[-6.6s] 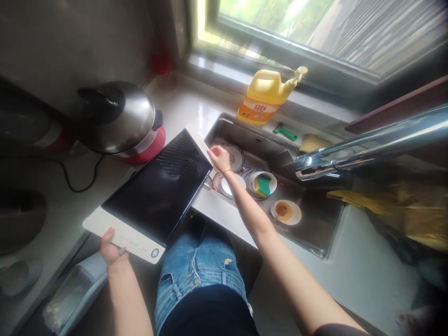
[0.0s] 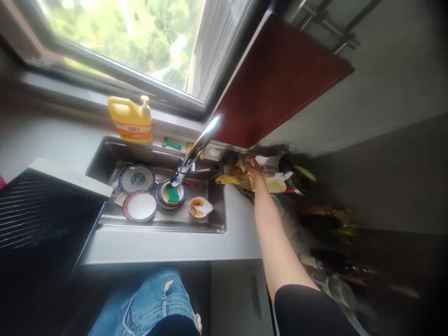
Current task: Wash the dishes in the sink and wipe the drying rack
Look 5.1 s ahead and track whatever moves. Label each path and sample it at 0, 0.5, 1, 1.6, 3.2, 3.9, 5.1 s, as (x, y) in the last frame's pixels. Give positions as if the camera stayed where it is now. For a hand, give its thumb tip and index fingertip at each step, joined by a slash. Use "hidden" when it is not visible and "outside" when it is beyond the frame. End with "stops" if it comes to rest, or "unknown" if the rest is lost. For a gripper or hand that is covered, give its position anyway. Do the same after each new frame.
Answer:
black electric griddle with cream ends: hidden hidden (4, 277) outside (37, 271) (45, 261) (41, 255)
large white paper towel: (281, 176) (198, 213) outside outside (94, 205) (68, 313) (68, 295)

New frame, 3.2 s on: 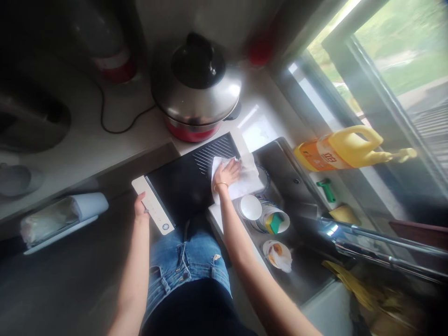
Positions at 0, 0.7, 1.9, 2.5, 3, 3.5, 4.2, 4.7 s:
black electric griddle with cream ends: (190, 184) (194, 181) (199, 179) (199, 179) (199, 180) (195, 185) (200, 182) (197, 182)
large white paper towel: (237, 176) (182, 219) (189, 211) (176, 172) (174, 173) (164, 177) (148, 183) (226, 138)
right hand: (222, 164)/(232, 159) (170, 229)/(168, 218) (172, 227)/(168, 213) (169, 185)/(164, 176) (167, 186)/(161, 177) unknown

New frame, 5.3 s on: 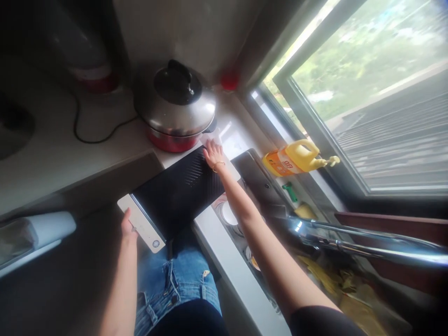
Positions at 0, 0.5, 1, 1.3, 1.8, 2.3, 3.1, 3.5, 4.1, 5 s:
large white paper towel: (212, 143) (240, 165) (210, 154) (214, 158) (217, 185) (200, 207) (192, 210) (221, 179) (207, 180) (216, 171)
right hand: (205, 151)/(208, 142) (225, 165)/(232, 163) (205, 168)/(206, 161) (210, 170)/(211, 161) (221, 196)/(215, 195) (202, 213)/(201, 213) (197, 218)/(197, 217) (219, 189)/(219, 182) (196, 190)/(205, 180) (204, 179)/(213, 169)

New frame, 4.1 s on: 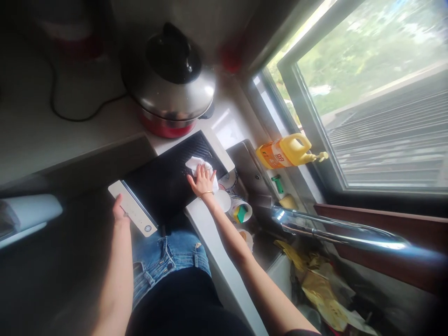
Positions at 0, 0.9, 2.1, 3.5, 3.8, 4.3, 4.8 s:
large white paper towel: (200, 170) (209, 161) (195, 172) (183, 152) (202, 153) (198, 145) (178, 169)
right hand: (189, 179)/(198, 169) (197, 168)/(207, 159) (179, 182)/(191, 170) (170, 153)/(182, 145) (188, 150)/(199, 148) (185, 139)/(197, 137) (166, 172)/(177, 160)

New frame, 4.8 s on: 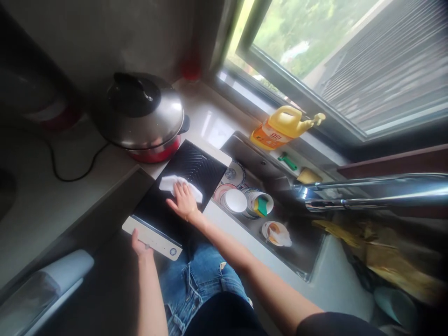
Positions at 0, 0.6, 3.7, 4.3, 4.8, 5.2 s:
large white paper towel: (180, 188) (218, 172) hidden (195, 202) (200, 195) (182, 160)
right hand: (169, 195)/(176, 180) (208, 184)/(217, 171) unknown

